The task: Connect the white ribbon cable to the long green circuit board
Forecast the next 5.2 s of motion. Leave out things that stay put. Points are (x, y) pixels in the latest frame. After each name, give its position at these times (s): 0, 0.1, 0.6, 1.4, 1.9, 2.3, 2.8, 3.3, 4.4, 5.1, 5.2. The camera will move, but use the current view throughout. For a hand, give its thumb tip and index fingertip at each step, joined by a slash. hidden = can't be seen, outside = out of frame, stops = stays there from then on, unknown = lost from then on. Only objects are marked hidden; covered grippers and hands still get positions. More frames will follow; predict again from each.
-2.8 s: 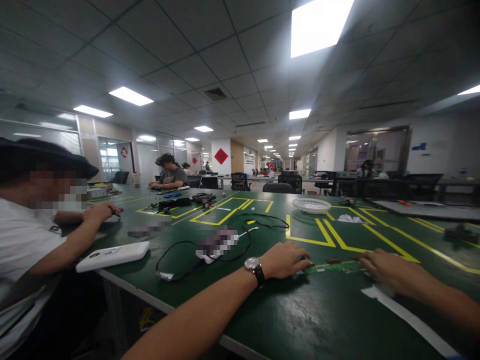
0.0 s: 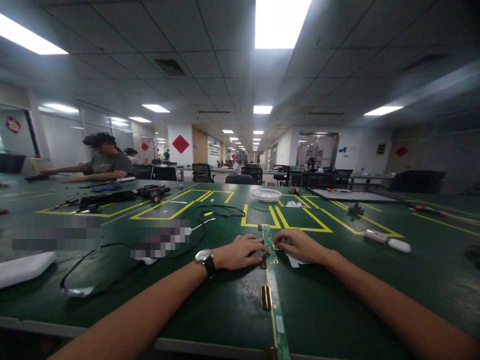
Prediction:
long green circuit board: (274, 278) (272, 278) (281, 239) (275, 238) (273, 267) (282, 274) (282, 276) (282, 276) (278, 277) (265, 253) (265, 252)
white ribbon cable: (299, 263) (303, 264) (317, 270) (317, 270) (317, 270) (316, 271) (312, 269) (312, 269) (305, 261) (324, 267) (324, 267)
left hand: (262, 260)/(271, 254) (263, 260)/(272, 254) (259, 243)/(264, 240) (261, 248)/(264, 244) (257, 242)/(260, 237) (266, 258)/(275, 250) (265, 259)/(275, 252) (266, 259)/(275, 252) (265, 261)/(274, 250) (263, 248)/(266, 241) (262, 247)/(265, 241)
right hand: (279, 245)/(274, 245) (279, 241)/(271, 241) (307, 234)/(304, 237) (289, 234)/(290, 235) (279, 245)/(271, 243) (302, 244)/(304, 241) (286, 248)/(279, 243) (284, 248)/(278, 241) (281, 241)/(272, 242) (291, 237)/(288, 235) (290, 239)/(287, 234)

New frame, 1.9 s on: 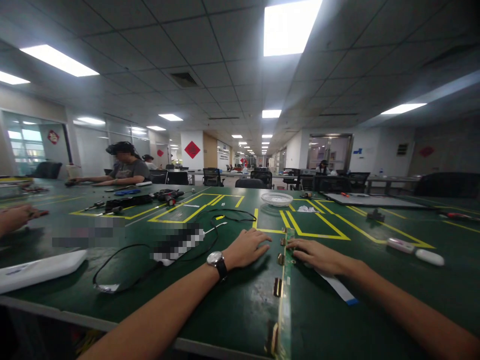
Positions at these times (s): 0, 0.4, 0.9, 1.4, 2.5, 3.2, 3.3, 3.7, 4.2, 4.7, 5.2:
long green circuit board: (287, 275) (297, 283) (298, 285) (297, 285) (293, 286) (278, 260) (279, 259) (280, 258) (306, 281) (307, 285) (308, 284)
white ribbon cable: (335, 284) (334, 282) (329, 279) (329, 279) (322, 271) (343, 277) (343, 277) (343, 277) (343, 277) (346, 275) (336, 274)
left hand: (270, 248)/(273, 243) (280, 265)/(288, 257) (279, 266)/(289, 260) (280, 267)/(289, 260) (279, 268)/(288, 257) (276, 255)/(279, 248) (275, 253)/(278, 248) (274, 252)/(278, 248) (275, 255)/(280, 250) (285, 266)/(294, 257) (285, 268)/(296, 261)
right hand: (293, 252)/(284, 250) (318, 252)/(319, 249) (300, 256)/(292, 250) (297, 255)/(291, 248) (294, 248)/(286, 249) (305, 244)/(301, 241) (304, 246)/(300, 241) (307, 238)/(306, 245) (295, 254)/(285, 250) (318, 258)/(315, 253) (304, 256)/(300, 255)

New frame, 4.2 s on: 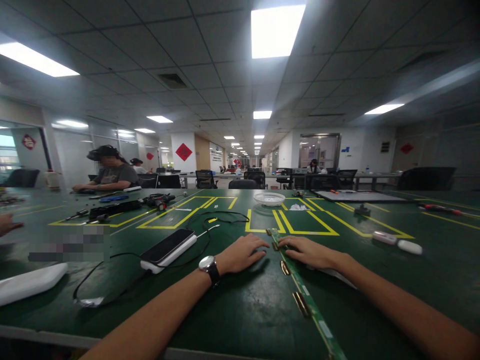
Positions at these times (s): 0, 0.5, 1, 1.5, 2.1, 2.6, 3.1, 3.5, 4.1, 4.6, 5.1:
long green circuit board: (297, 278) (298, 282) (299, 281) (297, 281) (293, 275) (270, 265) (270, 265) (272, 263) (271, 264) (293, 277) (296, 280)
white ribbon cable: (336, 275) (334, 269) (323, 269) (316, 265) (332, 273) stops
left hand: (266, 254)/(271, 249) (276, 265)/(285, 255) (276, 266)/(287, 259) (276, 264)/(285, 259) (267, 249)/(273, 238) (265, 246)/(270, 242) (266, 247)/(270, 243) (266, 248)/(270, 245) (266, 250)/(270, 246) (267, 254)/(271, 245) (279, 265)/(288, 258)
right hand: (286, 252)/(277, 249) (309, 255)/(306, 250) (295, 253)/(292, 253) (292, 253)/(290, 255) (293, 248)/(278, 249) (292, 244)/(287, 242) (292, 247)/(286, 241) (293, 253)/(285, 240) (294, 243)/(287, 240) (286, 255)/(273, 249) (306, 255)/(300, 249)

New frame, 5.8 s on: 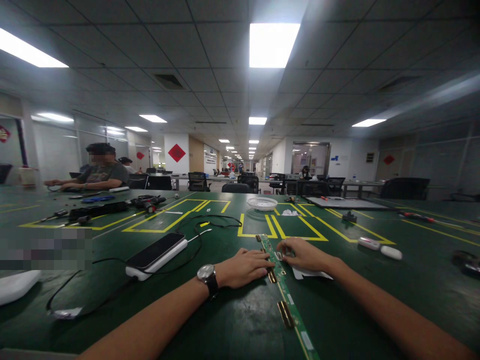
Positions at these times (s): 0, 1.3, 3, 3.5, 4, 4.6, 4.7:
long green circuit board: (283, 286) (270, 256) (271, 253) (269, 267) (270, 277) (268, 287) (268, 287)
white ribbon cable: (311, 274) (318, 272) (318, 272) (318, 272) (322, 270) (306, 268) (306, 271)
left hand: (269, 272)/(279, 267) (258, 248)/(264, 245) (256, 251)/(258, 245) (264, 272)/(271, 259) (265, 277)/(273, 270) (262, 267)/(268, 262) (262, 267)/(269, 262)
right hand: (284, 258)/(278, 253) (302, 248)/(294, 248) (284, 249)/(280, 245) (293, 244)/(294, 243) (301, 249)/(302, 252) (289, 256)/(284, 254) (286, 257)/(281, 256)

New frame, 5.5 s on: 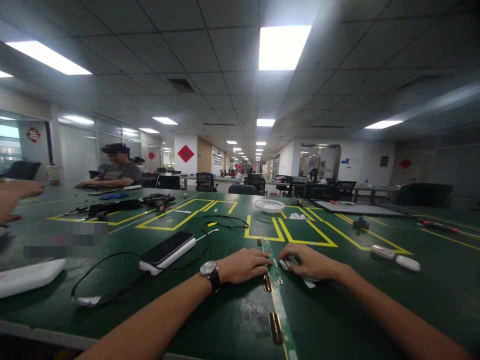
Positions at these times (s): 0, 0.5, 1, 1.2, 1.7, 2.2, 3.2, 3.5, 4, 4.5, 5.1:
long green circuit board: (277, 293) (277, 294) (276, 294) (276, 294) (274, 292) (278, 250) (276, 250) (269, 282) (273, 286) stops
left hand: (269, 271)/(275, 266) (269, 272)/(276, 266) (268, 271)/(276, 267) (268, 271)/(277, 268) (263, 251)/(269, 247) (257, 245)/(263, 247) (261, 250)/(265, 248) (264, 259)/(269, 255) (269, 273)/(279, 268) stops
right hand: (292, 269)/(281, 262) (283, 267)/(278, 262) (281, 266)/(280, 267) (280, 266)/(281, 267) (279, 261)/(266, 260) (295, 247)/(302, 252) (285, 254)/(283, 250) (282, 260)/(283, 264) (299, 260)/(299, 257) (290, 263)/(290, 263) (288, 263)/(289, 263)

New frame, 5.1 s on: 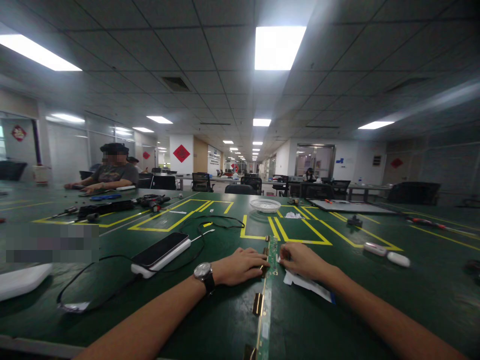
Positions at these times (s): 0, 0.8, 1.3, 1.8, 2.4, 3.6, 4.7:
long green circuit board: (269, 286) (268, 287) (268, 286) (273, 267) (278, 250) (279, 279) (281, 288)
white ribbon cable: (307, 284) (307, 279) (307, 278) (313, 279) (313, 279) (313, 279) (318, 277)
left hand: (264, 273)/(274, 268) (262, 272)/(272, 268) (261, 272)/(271, 269) (258, 257)/(265, 255) (259, 260)/(263, 258) (261, 269)/(269, 260) (268, 273)/(276, 265)

